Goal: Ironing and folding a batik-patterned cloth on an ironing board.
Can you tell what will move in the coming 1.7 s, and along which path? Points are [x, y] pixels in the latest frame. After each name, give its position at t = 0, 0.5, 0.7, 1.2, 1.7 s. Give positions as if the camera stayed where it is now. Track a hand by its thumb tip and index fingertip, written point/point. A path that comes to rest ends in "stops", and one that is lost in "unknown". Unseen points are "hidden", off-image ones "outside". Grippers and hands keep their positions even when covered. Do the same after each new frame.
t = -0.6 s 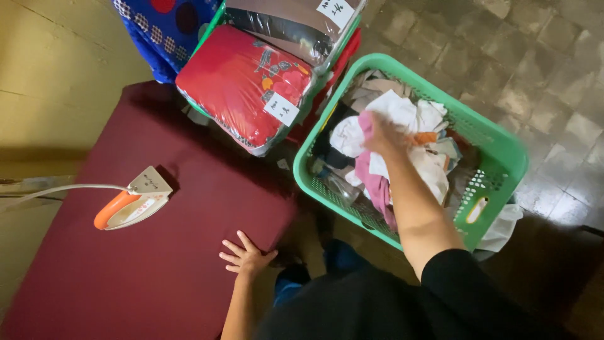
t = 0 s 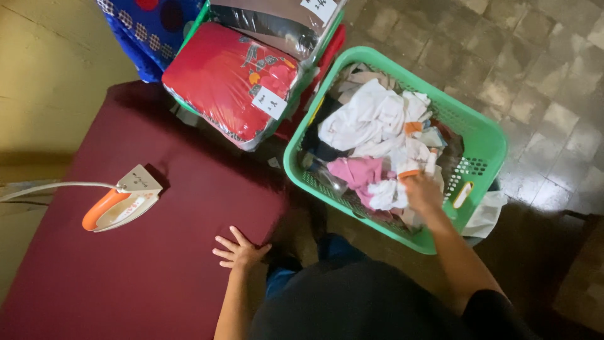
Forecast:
white garment with orange trim: [382, 127] [417, 123] [410, 133] [372, 123] [409, 123]
left hand: [272, 247]/[231, 228] [271, 248]/[231, 228] [269, 245]/[235, 227] [269, 258]/[236, 232] [269, 259]/[235, 236]
right hand: [407, 190]/[402, 175] [501, 123]/[494, 133] [489, 117]/[486, 115] [365, 195]/[369, 170] [469, 129]/[473, 127]

